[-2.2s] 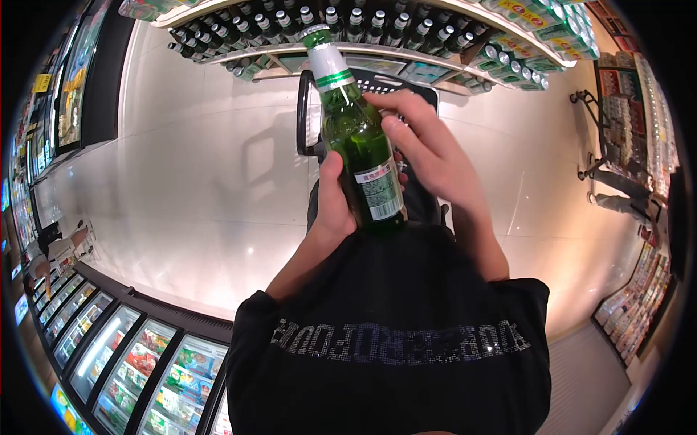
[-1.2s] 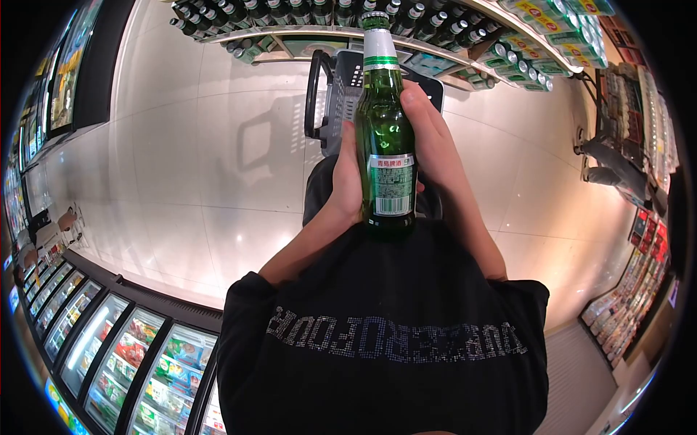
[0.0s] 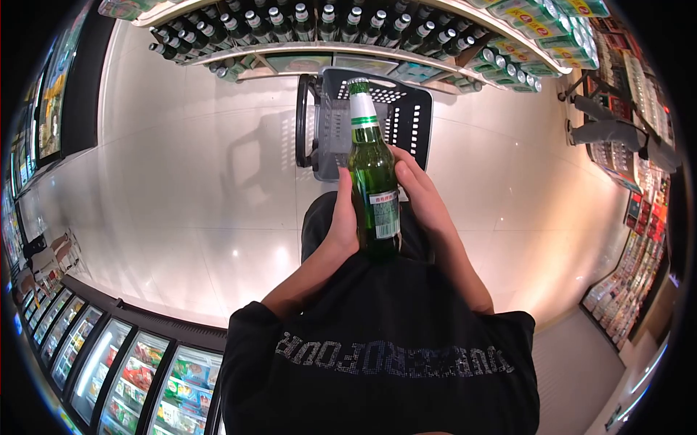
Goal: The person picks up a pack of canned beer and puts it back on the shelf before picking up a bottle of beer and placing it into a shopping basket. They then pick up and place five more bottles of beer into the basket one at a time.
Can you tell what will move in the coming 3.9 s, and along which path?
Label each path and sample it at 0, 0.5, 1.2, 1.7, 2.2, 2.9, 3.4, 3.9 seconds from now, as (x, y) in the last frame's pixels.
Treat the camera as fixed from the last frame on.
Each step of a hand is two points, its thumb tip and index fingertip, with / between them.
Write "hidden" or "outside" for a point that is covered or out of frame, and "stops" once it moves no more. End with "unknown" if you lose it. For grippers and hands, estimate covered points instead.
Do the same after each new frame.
gray wheeled shopping basket: (372, 125) (372, 125) (370, 105) hidden hidden (366, 107) (375, 111) (378, 115)
green beer bottle with white neck label: (372, 176) (409, 182) (367, 134) hidden hidden (354, 142) stops
left hand: (340, 171)/(388, 174) (404, 171)/(388, 170) (322, 105)/(299, 99) unknown
right hand: (400, 162)/(381, 151) (413, 185)/(412, 146) (375, 135)/(385, 127) unknown

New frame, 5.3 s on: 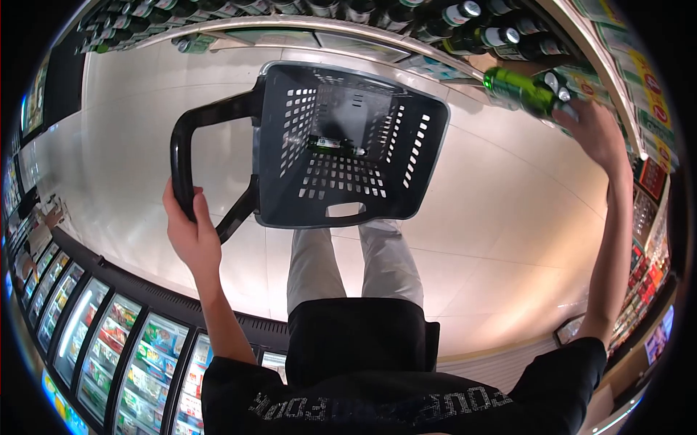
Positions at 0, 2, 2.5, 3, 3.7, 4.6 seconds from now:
gray wheeled shopping basket: (346, 146) (328, 129) (332, 130) (357, 161) (369, 156) (355, 147)
green beer bottle with white neck label: (527, 94) (337, 129) stops
left hand: (196, 196)/(179, 177) (210, 191)/(168, 187) (211, 198)/(178, 177) stops
right hand: (558, 113)/(567, 114) (356, 135)/(360, 125) unknown

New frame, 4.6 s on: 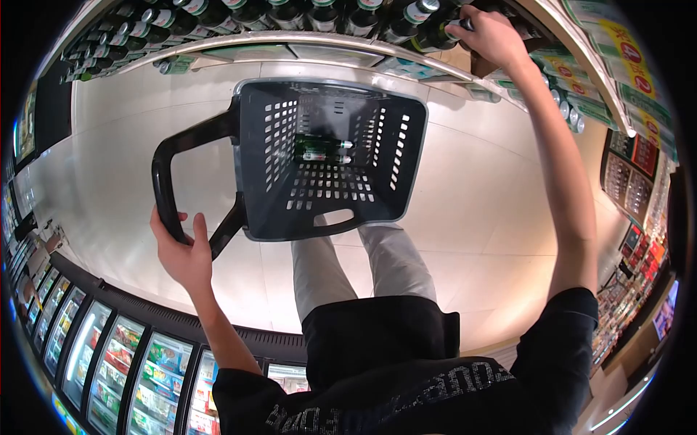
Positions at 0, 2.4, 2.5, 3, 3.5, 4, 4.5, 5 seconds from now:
gray wheeled shopping basket: (329, 156) (305, 137) (307, 134) (321, 138) (330, 152) (334, 148) (334, 150) (325, 149)
green beer bottle with white neck label: (440, 35) hidden (320, 127) stops
left hand: (198, 216)/(164, 200) (198, 190)/(166, 204) (188, 213)/(152, 222) (192, 210)/(163, 204) stops
right hand: (451, 25)/(467, 17) (343, 122)/(348, 119) (334, 114)/(336, 112) unknown

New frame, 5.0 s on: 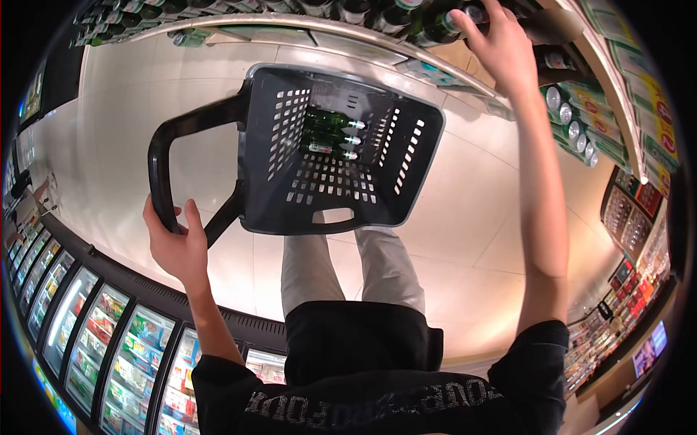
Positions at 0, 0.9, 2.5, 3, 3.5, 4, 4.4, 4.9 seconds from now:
gray wheeled shopping basket: (340, 149) (286, 144) hidden (318, 118) (317, 123) (315, 132) (275, 217) (247, 243)
green beer bottle with white neck label: (440, 28) (432, 144) hidden hidden hidden (317, 103) stops
right hand: (463, 14)/(485, 3) (509, 171)/(498, 178) unknown

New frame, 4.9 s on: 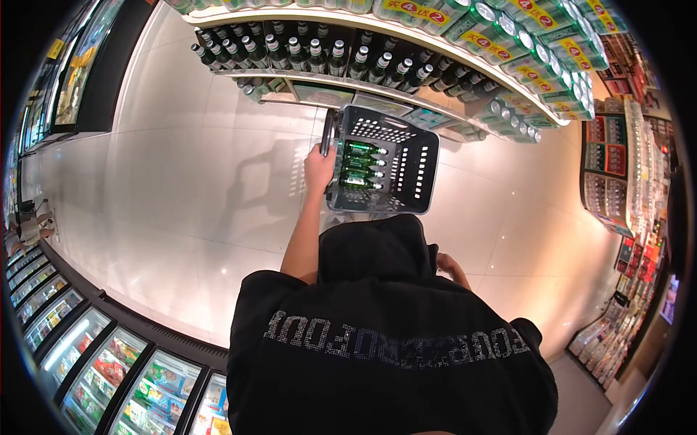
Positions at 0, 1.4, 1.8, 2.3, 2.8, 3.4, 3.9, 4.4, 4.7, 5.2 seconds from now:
gray wheeled shopping basket: (383, 160) (381, 158) (366, 152) (330, 153) (347, 159) (336, 153) (275, 148) (239, 131) (227, 113) (192, 107)
left hand: (331, 147)/(327, 150) (298, 145)/(296, 149) (298, 147)/(297, 150) (296, 150)/(294, 152) (283, 162)/(281, 166) (238, 214)/(238, 215) (183, 210)/(187, 213) (156, 192)/(159, 194) (125, 159)/(131, 161) (115, 114)/(118, 117)
right hand: (432, 256)/(430, 260) (437, 221)/(434, 224) (420, 223)/(417, 227) (311, 214)/(316, 210) (318, 198)/(321, 196) (273, 162)/(291, 152) (270, 150)/(274, 154) (246, 120)/(248, 132) (214, 124)/(213, 130) (174, 126)/(172, 132)

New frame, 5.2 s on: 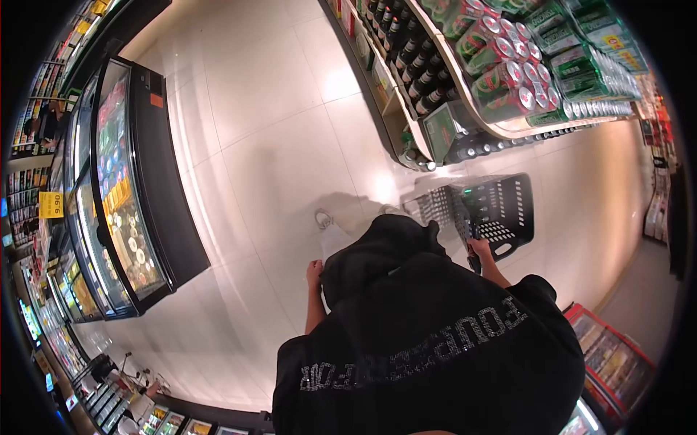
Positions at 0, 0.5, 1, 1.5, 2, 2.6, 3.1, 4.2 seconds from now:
gray wheeled shopping basket: (490, 215) (440, 215) (423, 180) (409, 157) (372, 100) (359, 96) (364, 100) (369, 99)
left hand: (318, 259)/(318, 260) (258, 223)/(261, 224) (243, 157)/(245, 158) (269, 78)/(269, 81) (281, 44)/(281, 47) (326, 53)/(326, 64) (345, 59)/(340, 66) (357, 57)/(352, 55)
right hand: (466, 238)/(470, 245) (393, 224)/(400, 230) (368, 166)/(368, 175) (358, 138)/(353, 155) (343, 88)/(340, 100) (307, 55)/(315, 65) (388, 88)/(394, 98) (430, 78)/(439, 82)

